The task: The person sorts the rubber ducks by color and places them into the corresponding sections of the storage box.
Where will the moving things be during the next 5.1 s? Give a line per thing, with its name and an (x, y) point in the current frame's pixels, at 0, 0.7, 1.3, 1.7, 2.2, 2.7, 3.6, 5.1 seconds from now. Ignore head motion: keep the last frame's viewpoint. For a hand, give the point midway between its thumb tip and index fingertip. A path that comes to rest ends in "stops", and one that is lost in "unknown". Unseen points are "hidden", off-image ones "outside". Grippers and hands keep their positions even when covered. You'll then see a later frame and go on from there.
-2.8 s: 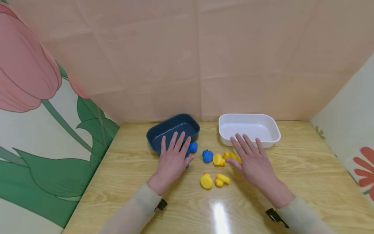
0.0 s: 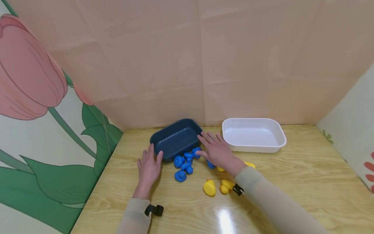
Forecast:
dark blue plastic bin: (176, 140) (180, 138) (185, 136) (188, 135) (190, 134) stops
blue rubber duck: (211, 164) (211, 164) (211, 164) (211, 164) (211, 164) (211, 164) (211, 161) (211, 149)
left hand: (164, 148) (164, 144) (167, 140) (169, 137) (171, 135) (172, 135) unknown
right hand: (205, 145) (208, 148) (211, 152) (213, 153) (215, 153) (220, 156) (218, 160) (219, 151)

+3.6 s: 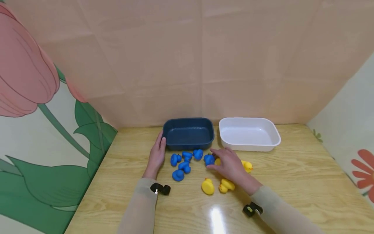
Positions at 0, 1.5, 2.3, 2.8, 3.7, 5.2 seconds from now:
blue rubber duck: (209, 160) (210, 148) (208, 132) (205, 129) (194, 133) (194, 133)
right hand: (216, 159) (217, 150) (215, 133) (212, 129) (212, 133) (206, 154)

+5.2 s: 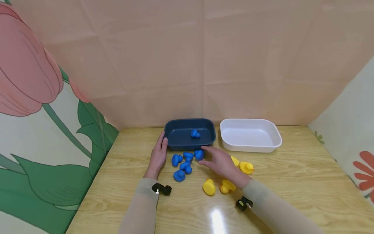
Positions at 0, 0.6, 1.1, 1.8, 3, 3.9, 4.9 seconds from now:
blue rubber duck: (199, 155) (199, 155) (199, 157) (199, 160) (205, 134) stops
right hand: (207, 154) (206, 155) (205, 158) (208, 159) (216, 134) (209, 139) (196, 154)

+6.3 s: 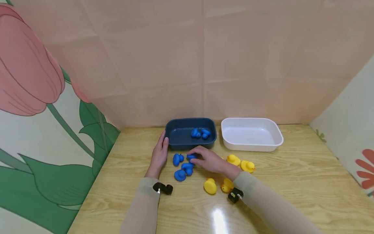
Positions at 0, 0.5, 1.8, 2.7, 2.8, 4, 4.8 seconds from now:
blue rubber duck: (192, 157) (193, 158) (195, 154) (204, 133) (203, 133) (195, 141) (195, 141)
right hand: (196, 157) (200, 157) (203, 151) (213, 132) (213, 131) (205, 142) (195, 162)

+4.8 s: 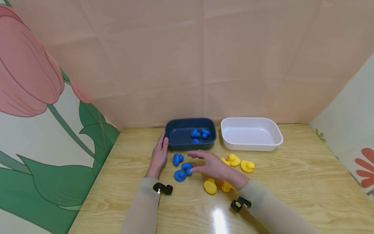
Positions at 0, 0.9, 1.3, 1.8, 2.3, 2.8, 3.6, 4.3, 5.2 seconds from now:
blue rubber duck: (188, 168) (188, 168) (188, 168) (188, 168) (188, 168) (190, 163) (199, 141) (205, 131) (207, 135)
right hand: (195, 162) (195, 167) (194, 168) (193, 169) (193, 169) (195, 164) (205, 143) (212, 133) (212, 132)

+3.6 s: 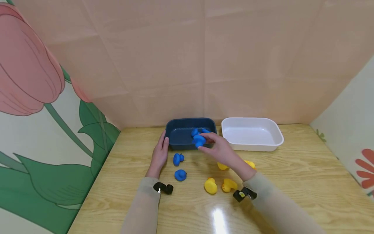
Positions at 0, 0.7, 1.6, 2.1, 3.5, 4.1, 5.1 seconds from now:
blue rubber duck: (199, 140) (206, 131) (208, 135) (207, 140) stops
right hand: (206, 142) (212, 133) (212, 132) (209, 136) (187, 169) (188, 174) (188, 174)

